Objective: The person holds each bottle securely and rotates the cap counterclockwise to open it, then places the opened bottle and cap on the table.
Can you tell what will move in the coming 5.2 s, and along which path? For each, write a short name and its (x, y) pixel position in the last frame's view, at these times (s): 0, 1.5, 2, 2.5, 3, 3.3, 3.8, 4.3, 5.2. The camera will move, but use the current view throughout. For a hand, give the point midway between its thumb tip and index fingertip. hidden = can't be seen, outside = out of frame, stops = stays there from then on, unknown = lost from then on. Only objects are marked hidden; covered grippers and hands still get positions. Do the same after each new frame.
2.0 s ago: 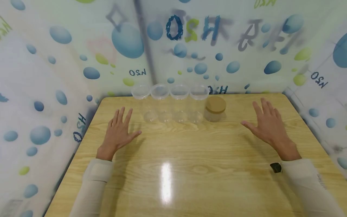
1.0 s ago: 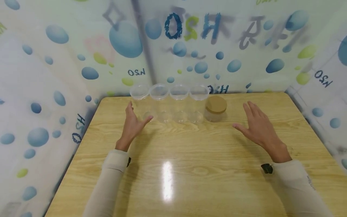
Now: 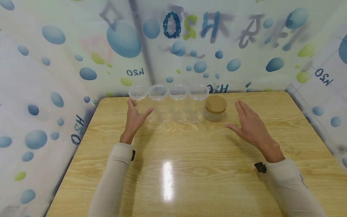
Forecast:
clear plastic jar: (143, 107) (147, 121) (166, 129) (172, 131) (175, 132) (176, 130) (177, 131) (176, 133) (179, 130)
translucent round screw lid: (138, 92) (146, 104) (175, 116) (186, 116) (193, 117) (193, 115) (193, 117) (192, 120) (195, 115)
left hand: (141, 101) (145, 116) (168, 123) (177, 124) (183, 124) (186, 122) (187, 124) (189, 127) (186, 121)
right hand: (229, 115) (224, 113) (209, 113) (196, 116) (187, 119) (187, 117) (187, 120) (187, 124) (188, 118)

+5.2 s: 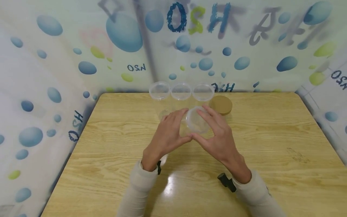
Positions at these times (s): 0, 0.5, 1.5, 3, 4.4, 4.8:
translucent round screw lid: (198, 119) (198, 121) (196, 127) (198, 123) stops
right hand: (191, 122) (191, 124) (190, 131) (191, 126) (193, 122) (192, 123)

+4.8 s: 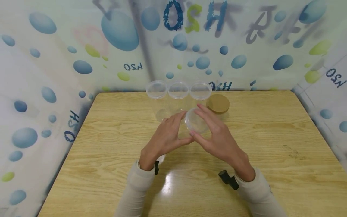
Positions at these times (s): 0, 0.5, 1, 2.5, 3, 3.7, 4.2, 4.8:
clear plastic jar: (178, 134) (178, 134) (178, 134) (179, 133) (174, 130) (157, 119) (146, 114) (136, 113)
translucent round screw lid: (197, 121) (196, 122) (197, 121) (200, 123) (201, 123) (198, 124) (195, 127) (194, 132)
left hand: (189, 126) (189, 126) (189, 126) (188, 127) (181, 121) (160, 109) (144, 103) (132, 101)
right hand: (190, 122) (190, 124) (191, 122) (193, 123) (193, 122) (190, 125) (190, 127) (189, 134)

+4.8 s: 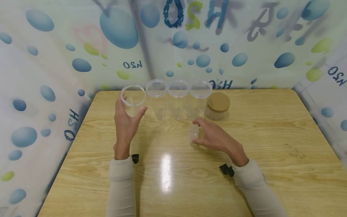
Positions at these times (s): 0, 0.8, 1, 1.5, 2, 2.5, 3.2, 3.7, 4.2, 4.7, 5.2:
clear plastic jar: (136, 112) (130, 110) stops
translucent round screw lid: (195, 131) (193, 135) (192, 136) (193, 136) (192, 140) stops
clear plastic jar: (160, 104) (160, 104) (160, 104) (160, 104) (160, 104) (160, 104) (160, 104) (160, 105) (155, 103) (162, 115) (175, 129)
translucent round screw lid: (157, 88) (157, 88) (157, 88) (157, 88) (157, 88) (157, 88) (157, 88) (156, 89) (149, 84) (167, 97) (195, 115)
left hand: (132, 100) (126, 102) (126, 102) (126, 104) (118, 98) (139, 100) (153, 101) (158, 104) (152, 100) (164, 111) (181, 124)
right hand: (190, 133) (190, 133) (191, 135) (191, 135) (190, 136) (191, 136) (191, 136) (190, 136) (190, 138) (192, 129) (197, 119)

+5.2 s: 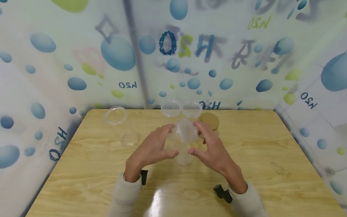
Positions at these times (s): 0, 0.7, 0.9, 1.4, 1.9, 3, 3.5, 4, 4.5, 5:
translucent round screw lid: (187, 130) (193, 137) (192, 137) (191, 138) stops

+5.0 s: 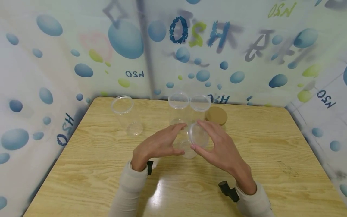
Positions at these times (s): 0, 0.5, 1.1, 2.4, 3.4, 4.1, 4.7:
clear plastic jar: (175, 144) (174, 144) (168, 136) (158, 122) (152, 117) (151, 115) (149, 115)
translucent round screw lid: (198, 135) (199, 134) (201, 133) (204, 135) (205, 143) (205, 145) (204, 146)
right hand: (192, 134) (193, 133) (195, 130) (199, 134) (203, 141) (203, 144) (203, 145)

